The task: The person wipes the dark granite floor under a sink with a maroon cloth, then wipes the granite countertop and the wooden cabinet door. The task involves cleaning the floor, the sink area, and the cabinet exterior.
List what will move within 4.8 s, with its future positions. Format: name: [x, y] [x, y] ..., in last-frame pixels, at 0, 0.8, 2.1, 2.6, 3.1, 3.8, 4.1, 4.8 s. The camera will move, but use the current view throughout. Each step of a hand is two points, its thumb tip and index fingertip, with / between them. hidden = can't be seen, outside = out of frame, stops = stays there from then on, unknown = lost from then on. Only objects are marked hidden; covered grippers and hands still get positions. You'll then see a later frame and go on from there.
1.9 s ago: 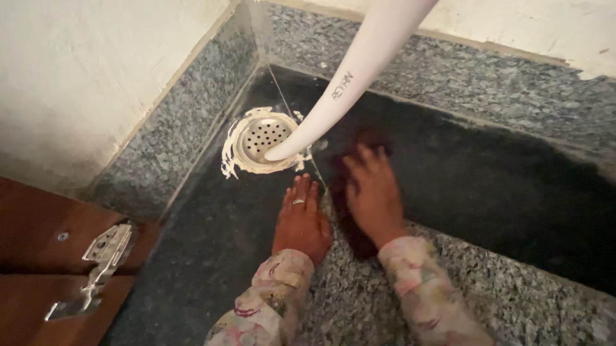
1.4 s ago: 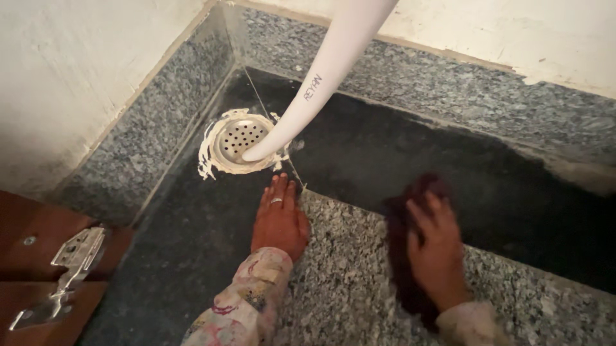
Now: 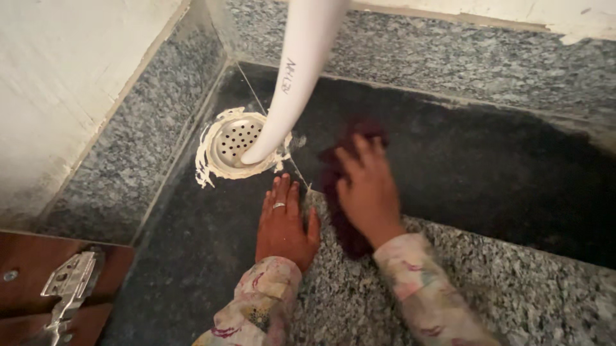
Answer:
maroon cloth: [348, 181] [377, 184] [355, 193] [512, 236] [423, 137] [444, 157] [588, 196] [445, 270]
left hand: [312, 209]/[293, 182] [309, 211]/[295, 180] [312, 214]/[296, 185] [309, 214]/[293, 182] [314, 210]/[295, 181] [317, 214]/[304, 185] stops
right hand: [344, 180]/[342, 151] [370, 173]/[373, 145] [351, 192]/[350, 163] [509, 221]/[524, 195] [412, 129]/[423, 103] [439, 154]/[443, 128] [578, 188]/[590, 160] [439, 264]/[446, 227]

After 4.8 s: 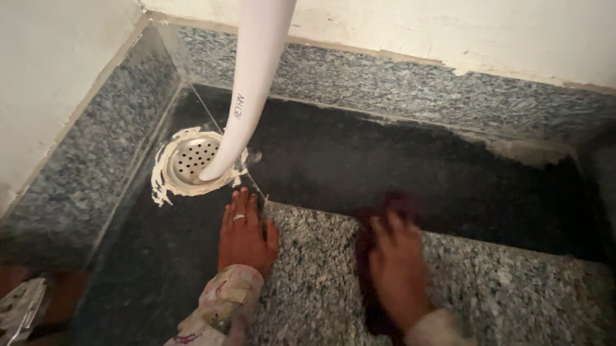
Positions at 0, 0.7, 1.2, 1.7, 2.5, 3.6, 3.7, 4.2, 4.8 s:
maroon cloth: [381, 255] [358, 272] [468, 291] [325, 288] [438, 234] [300, 199] [326, 192] [405, 250] [272, 227]
left hand: [269, 221]/[251, 194] [268, 220]/[253, 194] [267, 219]/[249, 193] [266, 218]/[247, 192] [259, 215]/[247, 191] [257, 216]/[245, 192] [256, 217]/[244, 194] [263, 216]/[251, 192] [207, 261]/[200, 238]
right hand: [376, 251]/[378, 218] [364, 294]/[350, 258] [467, 313]/[463, 275] [322, 330]/[310, 289] [435, 217]/[442, 195] [301, 194]/[294, 169] [327, 183]/[323, 158] [404, 250]/[409, 221] [267, 218]/[263, 190]

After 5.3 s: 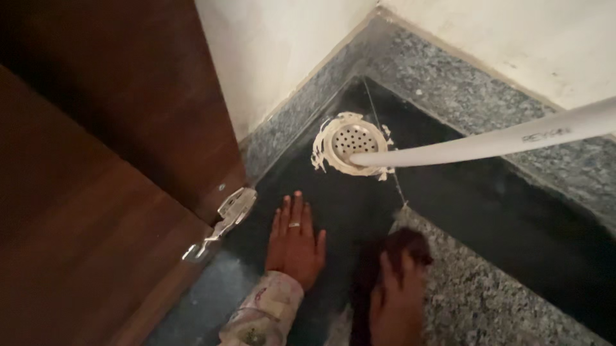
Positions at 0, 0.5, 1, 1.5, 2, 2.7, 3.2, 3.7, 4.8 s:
maroon cloth: [387, 274] [356, 193] [353, 281] [370, 226] [372, 275] [353, 223] [391, 286] [325, 194] [331, 164]
right hand: [378, 285]/[384, 251] [345, 197]/[355, 173] [345, 302]/[343, 264] [362, 224]/[367, 197] [368, 293]/[363, 258] [347, 231]/[346, 203] [389, 308]/[382, 271] [322, 210]/[313, 186] [328, 168]/[321, 149]

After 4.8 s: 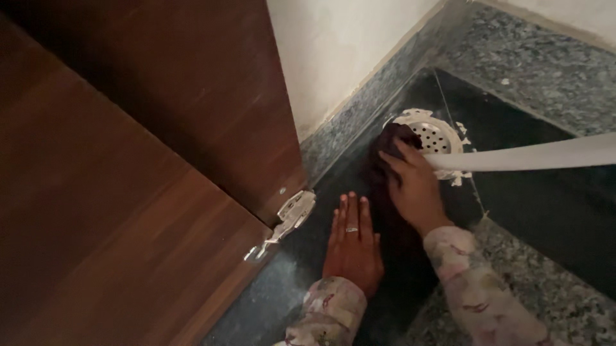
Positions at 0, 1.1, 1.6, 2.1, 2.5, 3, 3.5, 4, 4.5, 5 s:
maroon cloth: [393, 168] [376, 177] [339, 194] [474, 252] [517, 300] [373, 264] [508, 333] outside hidden hidden
left hand: [376, 237]/[361, 200] [345, 262]/[329, 226] [349, 275]/[332, 242] [349, 274]/[330, 235] [350, 275]/[328, 236] [339, 277]/[324, 238] [339, 270]/[329, 237] [393, 274]/[387, 260] unknown
right hand: [390, 173]/[382, 152] [372, 183]/[362, 161] [332, 208]/[324, 187] [478, 251]/[464, 222] [517, 298]/[520, 266] [368, 267]/[360, 240] outside/[505, 311] outside unknown

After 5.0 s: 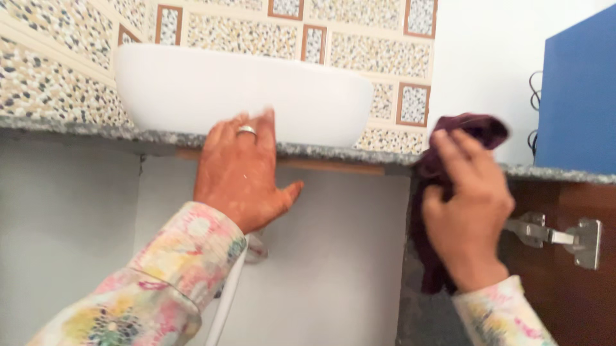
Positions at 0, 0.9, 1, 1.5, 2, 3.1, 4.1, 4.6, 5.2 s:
maroon cloth: [452, 178] [508, 187] [471, 182] [317, 165] [409, 173] [337, 175] [302, 169] [152, 143] [207, 170]
left hand: [297, 185]/[264, 110] [285, 182]/[269, 150] [289, 182]/[272, 149] [271, 180]/[263, 143] [275, 182]/[269, 142] [208, 184]/[196, 147] [94, 175]/[71, 133] [88, 158]/[79, 126] [68, 171]/[58, 132]
right hand: [443, 179]/[442, 130] [503, 184]/[496, 151] [465, 183]/[455, 147] [299, 171]/[278, 136] [402, 179]/[386, 136] [334, 181]/[311, 139] [295, 168]/[273, 126] [105, 141]/[90, 105] [205, 160]/[177, 127]

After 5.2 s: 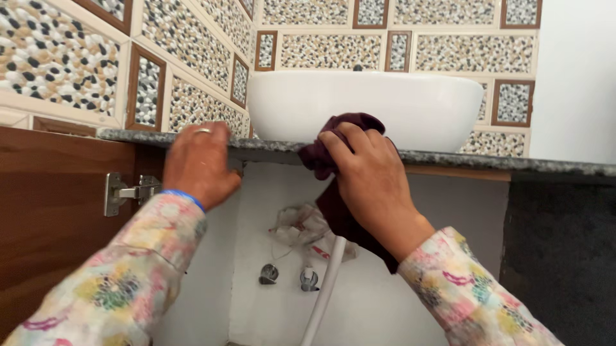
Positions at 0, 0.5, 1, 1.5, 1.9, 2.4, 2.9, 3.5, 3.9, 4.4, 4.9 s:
maroon cloth: [346, 173] [243, 160] [320, 163] [293, 163] [237, 161] [300, 171] [254, 160] [207, 157] [241, 158] [307, 166] [361, 171]
left hand: [228, 174]/[223, 144] [185, 173]/[181, 130] [192, 172]/[181, 129] [193, 171]/[182, 131] [183, 163]/[179, 128] [164, 167]/[169, 131] [162, 162]/[159, 122] [168, 157]/[163, 123] [166, 162]/[158, 126] [171, 177]/[155, 132] [292, 169]/[301, 146]
right hand: [343, 164]/[325, 138] [220, 147]/[210, 124] [316, 157]/[292, 130] [270, 154]/[255, 129] [203, 139]/[201, 129] [285, 154]/[270, 135] [219, 138]/[214, 125] [174, 138]/[169, 125] [216, 144]/[204, 122] [286, 155]/[272, 132] [341, 164]/[330, 138]

